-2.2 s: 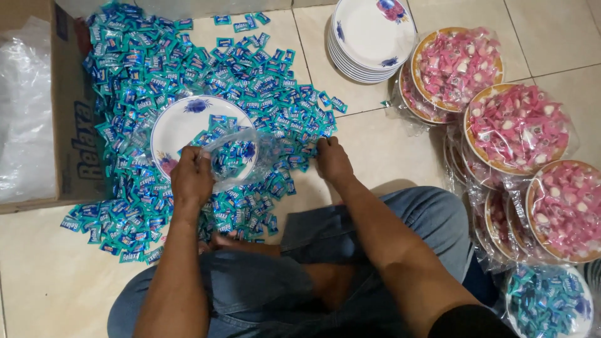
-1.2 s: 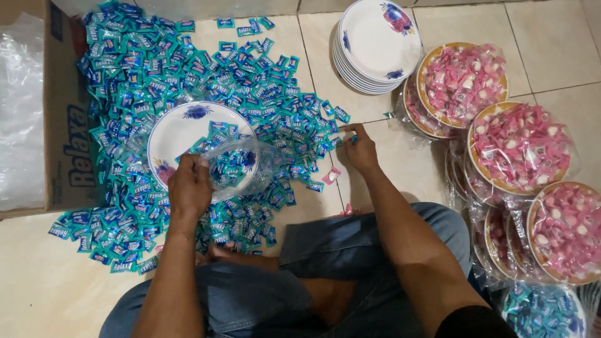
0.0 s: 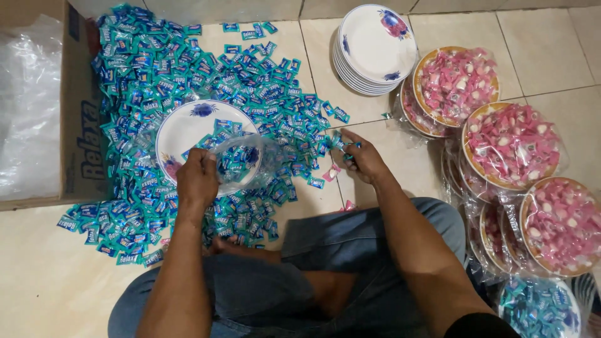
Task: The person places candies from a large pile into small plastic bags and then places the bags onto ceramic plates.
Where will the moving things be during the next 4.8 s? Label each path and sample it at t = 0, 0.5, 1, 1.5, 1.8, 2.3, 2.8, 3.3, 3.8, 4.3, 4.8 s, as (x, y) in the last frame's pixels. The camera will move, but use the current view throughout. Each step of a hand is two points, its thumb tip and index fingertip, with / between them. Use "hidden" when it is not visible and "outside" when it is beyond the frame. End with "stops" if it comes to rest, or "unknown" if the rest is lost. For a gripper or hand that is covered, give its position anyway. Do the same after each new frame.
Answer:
handful of teal wrapped candies: hidden hidden (308, 171) (311, 162) (322, 161) (326, 157) (330, 155) (335, 154) hidden hidden hidden
handful of teal wrapped candies: hidden hidden hidden hidden hidden hidden hidden hidden hidden (291, 191) (297, 171)
right hand: (345, 149)/(348, 132) (259, 153)/(255, 147) (309, 180)/(311, 169) (316, 171)/(311, 165) (323, 171)/(324, 164) (324, 160)/(327, 154) (330, 156)/(332, 150) (337, 154)/(341, 149) (220, 161)/(228, 147) (293, 204)/(293, 189) (305, 178)/(299, 170)

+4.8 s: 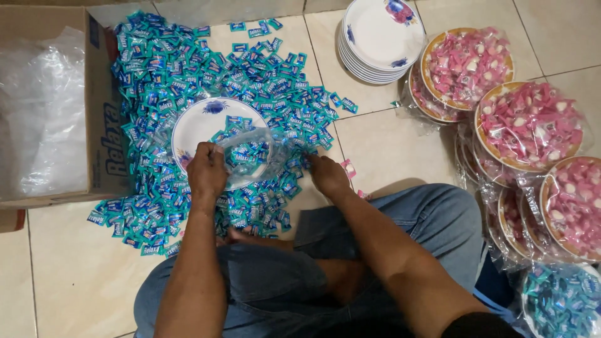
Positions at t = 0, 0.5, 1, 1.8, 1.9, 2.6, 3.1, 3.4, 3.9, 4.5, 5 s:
clear plastic bag: (249, 155) (250, 153) (249, 153) (250, 152) (249, 152) (249, 142) (249, 151) stops
handful of teal wrapped candies: (307, 161) (328, 158) (324, 153) (333, 137) (335, 139) hidden hidden hidden hidden hidden hidden
handful of teal wrapped candies: hidden hidden hidden hidden hidden hidden (316, 175) (302, 168) (331, 142) (334, 138) (336, 116)
right hand: (315, 167)/(309, 159) (330, 160)/(337, 161) (324, 152)/(322, 146) (330, 142)/(334, 137) (335, 143)/(340, 137) (239, 154)/(236, 144) (317, 179)/(319, 174) (302, 176)/(304, 171) (327, 148)/(333, 141) (332, 141)/(336, 135) (333, 121)/(335, 113)

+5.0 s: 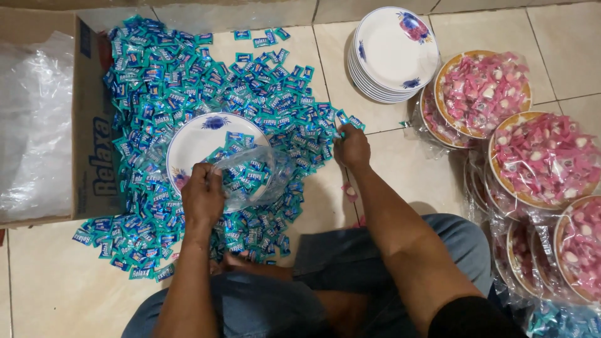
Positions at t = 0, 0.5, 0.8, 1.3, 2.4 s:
handful of teal wrapped candies: (340, 133) (329, 154) hidden hidden hidden
right hand: (337, 138)/(339, 130) (329, 135)/(328, 144) (226, 162)/(230, 165) (292, 204)/(288, 186) (295, 211)/(296, 198)

